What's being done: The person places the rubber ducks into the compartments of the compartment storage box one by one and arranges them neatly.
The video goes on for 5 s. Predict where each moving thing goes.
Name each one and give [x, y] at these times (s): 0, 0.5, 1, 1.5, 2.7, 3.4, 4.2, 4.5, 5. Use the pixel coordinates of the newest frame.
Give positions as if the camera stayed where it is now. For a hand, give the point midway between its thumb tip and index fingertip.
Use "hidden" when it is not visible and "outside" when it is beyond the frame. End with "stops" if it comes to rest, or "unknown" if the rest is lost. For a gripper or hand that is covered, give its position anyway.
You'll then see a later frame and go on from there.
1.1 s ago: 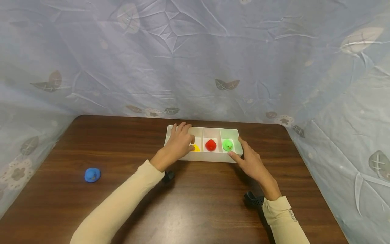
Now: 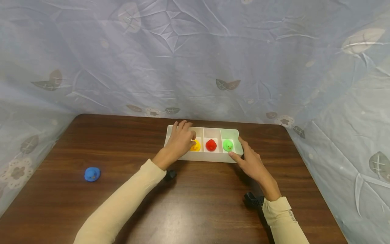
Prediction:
left hand: [194, 142] [189, 139] [179, 139] [162, 139] [112, 155] [100, 167] [97, 172] [94, 172] [98, 166]

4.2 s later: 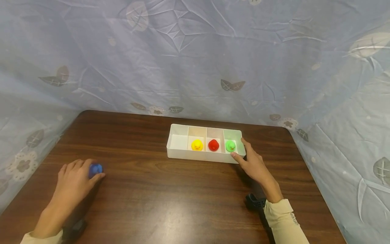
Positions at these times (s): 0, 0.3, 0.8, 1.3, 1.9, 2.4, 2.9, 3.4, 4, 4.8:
blue rubber duck: [95, 170] [94, 171] [99, 163] [111, 155] [127, 146] [144, 142] [159, 139] [169, 138] [178, 139] [182, 140]
left hand: [100, 168] [97, 169] [102, 162] [115, 154] [130, 146] [146, 142] [161, 140] [172, 138] [180, 139] [184, 141]

